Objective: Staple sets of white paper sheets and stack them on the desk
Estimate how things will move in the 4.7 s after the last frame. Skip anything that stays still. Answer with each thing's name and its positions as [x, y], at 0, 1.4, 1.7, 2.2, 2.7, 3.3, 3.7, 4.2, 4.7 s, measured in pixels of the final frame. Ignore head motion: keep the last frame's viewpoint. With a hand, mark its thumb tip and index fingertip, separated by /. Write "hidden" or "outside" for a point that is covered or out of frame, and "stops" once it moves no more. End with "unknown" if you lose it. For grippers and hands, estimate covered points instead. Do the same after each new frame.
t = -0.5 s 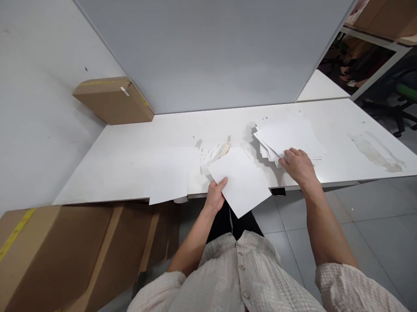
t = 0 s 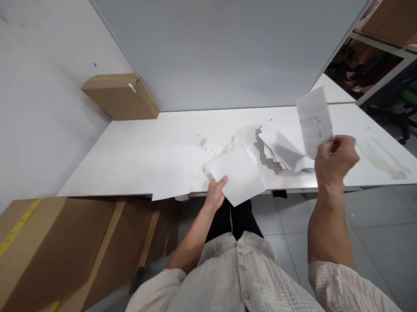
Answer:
printed white paper sheet: [315, 121] [228, 168] [226, 170] [229, 172] [228, 169] [242, 188] [245, 183] [246, 179] [246, 179]
left hand: [228, 176]/[227, 170] [212, 170]/[214, 161] [210, 171]/[213, 163] [209, 170]/[212, 165] [210, 171]/[214, 166] [216, 170]/[217, 163] [223, 165]/[228, 156] [222, 166]/[230, 157] [219, 167]/[230, 157]
right hand: [326, 144]/[323, 140] [245, 167]/[245, 164] [242, 169]/[243, 168] [244, 168]/[244, 163] [242, 170]/[241, 168] [252, 189]/[252, 190] [256, 184]/[256, 186] [256, 180]/[257, 183] [256, 180]/[257, 183]

